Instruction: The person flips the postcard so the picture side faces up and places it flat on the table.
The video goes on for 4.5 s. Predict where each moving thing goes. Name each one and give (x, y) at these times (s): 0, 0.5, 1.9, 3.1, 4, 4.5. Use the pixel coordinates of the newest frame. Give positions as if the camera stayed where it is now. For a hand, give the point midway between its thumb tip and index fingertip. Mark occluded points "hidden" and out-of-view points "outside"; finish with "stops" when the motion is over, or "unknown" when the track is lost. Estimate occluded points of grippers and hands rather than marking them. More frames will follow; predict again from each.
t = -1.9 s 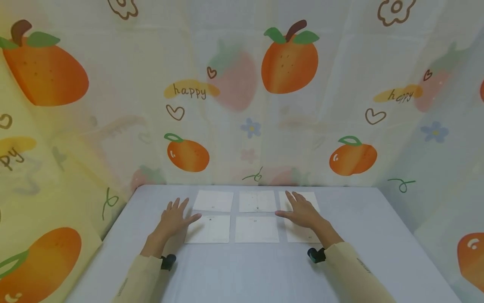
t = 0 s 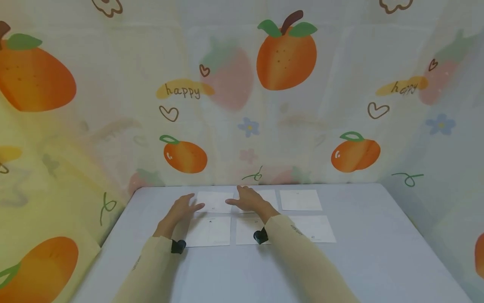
peach postcard with red characters: (214, 202) (214, 202) (214, 203) (215, 196) (216, 192) (215, 192)
left hand: (195, 200) (193, 200) (190, 203) (191, 196) (190, 189) (190, 191)
right hand: (228, 194) (224, 196) (228, 206) (230, 195) (231, 187) (231, 187)

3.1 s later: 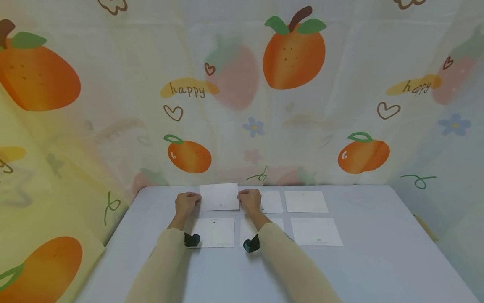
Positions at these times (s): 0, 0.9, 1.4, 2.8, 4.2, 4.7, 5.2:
left hand: (195, 196) (194, 189) (194, 191) (194, 198) (192, 205) (195, 196) (206, 191)

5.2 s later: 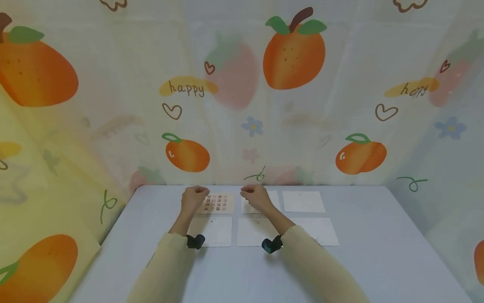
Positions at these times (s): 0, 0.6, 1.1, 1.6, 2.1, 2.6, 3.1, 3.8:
left hand: (204, 190) (216, 189) (228, 193) (237, 198) (239, 203) (239, 203) stops
right hand: (237, 190) (252, 189) (264, 186) (270, 193) (271, 200) (271, 202) (275, 201) (276, 203)

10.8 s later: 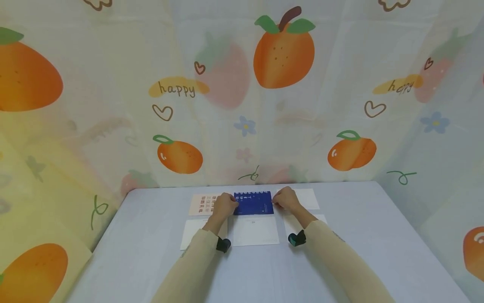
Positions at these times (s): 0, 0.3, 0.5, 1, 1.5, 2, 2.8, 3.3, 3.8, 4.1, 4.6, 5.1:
left hand: (233, 202) (238, 197) (240, 194) (255, 192) (267, 194) (276, 199) (274, 206) (275, 203) (274, 196) stops
right hand: (269, 201) (271, 198) (276, 196) (290, 191) (304, 192) (311, 201) (313, 204) (313, 202) (311, 195) (312, 192) (312, 190) (312, 187)

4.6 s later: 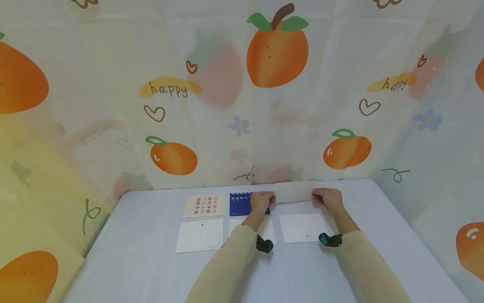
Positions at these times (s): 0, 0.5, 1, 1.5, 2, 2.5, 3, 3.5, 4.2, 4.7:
left hand: (269, 193) (267, 194) (267, 194) (266, 194) (268, 200) (270, 201) (269, 204) (269, 203) (262, 201) (243, 207)
right hand: (308, 189) (308, 186) (305, 191) (306, 192) (306, 193) (307, 196) (306, 199) (307, 199) (294, 195) (277, 198)

